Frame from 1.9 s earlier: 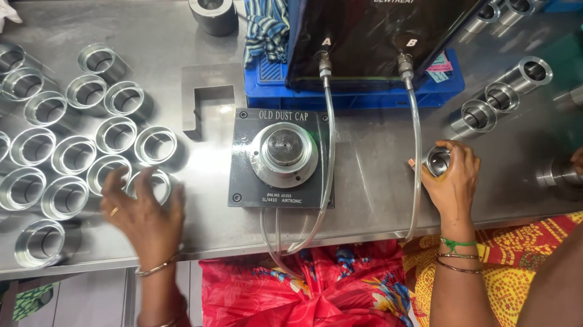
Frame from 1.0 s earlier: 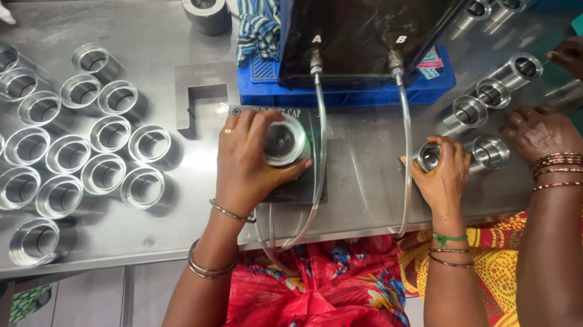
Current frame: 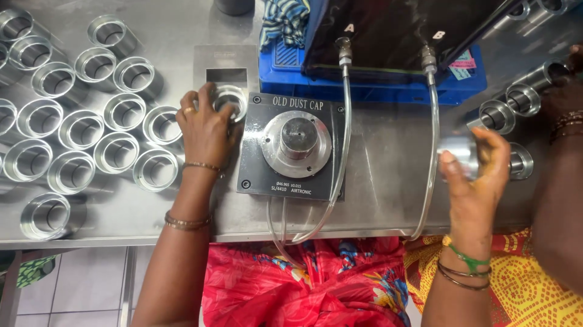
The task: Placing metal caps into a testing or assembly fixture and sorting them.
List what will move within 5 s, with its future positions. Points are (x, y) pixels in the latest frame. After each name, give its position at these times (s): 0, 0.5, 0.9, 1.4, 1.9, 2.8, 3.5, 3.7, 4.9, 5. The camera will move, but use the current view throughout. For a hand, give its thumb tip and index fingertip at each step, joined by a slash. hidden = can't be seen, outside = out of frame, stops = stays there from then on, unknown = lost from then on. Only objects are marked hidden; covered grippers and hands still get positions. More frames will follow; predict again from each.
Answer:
shiny metal cap: (228, 104) (226, 93) (227, 107) (197, 153) (158, 142) (160, 51) stops
shiny metal cap: (458, 156) (295, 132) stops
shiny metal cap: (516, 163) (516, 163) (516, 163) (501, 163) (492, 156) (494, 157) (493, 156) (493, 155) (492, 158) (485, 157)
shiny metal cap: (163, 125) (163, 125) (163, 125) (163, 125) (122, 115) (123, 29) stops
shiny metal cap: (117, 153) (117, 153) (117, 153) (117, 153) (75, 133) (20, 59) stops
shiny metal cap: (71, 173) (71, 173) (71, 173) (71, 173) (71, 173) hidden (81, 130) (80, 118) (24, 86) (24, 86)
shiny metal cap: (46, 216) (46, 216) (46, 216) (46, 216) (46, 216) (46, 216) (57, 158) (53, 145) (59, 137) (59, 137)
shiny metal cap: (28, 161) (28, 161) (28, 161) (28, 161) (28, 161) (28, 161) (12, 157) (7, 145) (9, 128) (9, 128)
left hand: (239, 129)/(235, 114) (240, 118)/(225, 108) (241, 126)/(224, 114) (221, 167)/(186, 151) (177, 166)/(144, 154) (108, 135)/(64, 128) (115, 147)/(77, 142) (113, 131)/(72, 123) (92, 81)/(54, 71) (39, 103)/outside
right hand: (438, 153)/(469, 135) (270, 152)/(285, 103) (337, 133)/(359, 98) (449, 163)/(473, 154) (449, 164)/(465, 159) (451, 162)/(464, 159) stops

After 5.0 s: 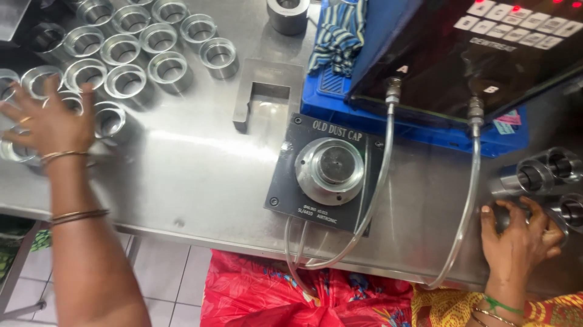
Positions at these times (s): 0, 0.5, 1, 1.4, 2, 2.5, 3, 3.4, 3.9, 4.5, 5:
shiny metal cap: (336, 164) (336, 164) (336, 164) (336, 164) (336, 164) (336, 164) (336, 164) (336, 164) (335, 159) (323, 129) (261, 136)
shiny metal cap: (524, 220) (513, 217) (513, 215) (511, 214) (510, 216) (514, 217) (520, 215) (521, 218) (495, 225) (504, 223) (506, 222)
shiny metal cap: (107, 120) (107, 120) (112, 119) (134, 125) (165, 138) (162, 100) (159, 86) (154, 72) stops
shiny metal cap: (66, 105) (57, 107) (71, 110) (93, 120) (126, 145) (128, 111) (126, 108) (124, 104) (120, 99) stops
shiny metal cap: (18, 145) (5, 144) (16, 146) (43, 161) (67, 178) (76, 147) (89, 132) stops
shiny metal cap: (43, 83) (29, 87) (36, 91) (49, 109) (98, 119) (100, 90) (96, 78) (100, 67) stops
shiny metal cap: (5, 84) outside outside (9, 140) (50, 139) (58, 114) (59, 107) (66, 94) stops
left hand: (99, 88)/(60, 77) (76, 95)/(39, 87) (92, 91)/(52, 100) (121, 105)/(63, 112) (151, 132)/(112, 122) (147, 96)/(115, 93) (147, 75)/(110, 78) (158, 62)/(133, 51) (361, 206)/(359, 146) (353, 181)/(335, 124) (275, 163)/(261, 144)
right hand: (486, 220)/(496, 219) (486, 225)/(493, 223) (486, 225)/(494, 224) (485, 224)/(495, 223) (482, 224)/(490, 224) (484, 223)/(492, 223) (486, 221)/(495, 221) (491, 217)/(514, 216) (471, 222)/(499, 210) (468, 219)/(519, 209) (471, 217)/(521, 209)

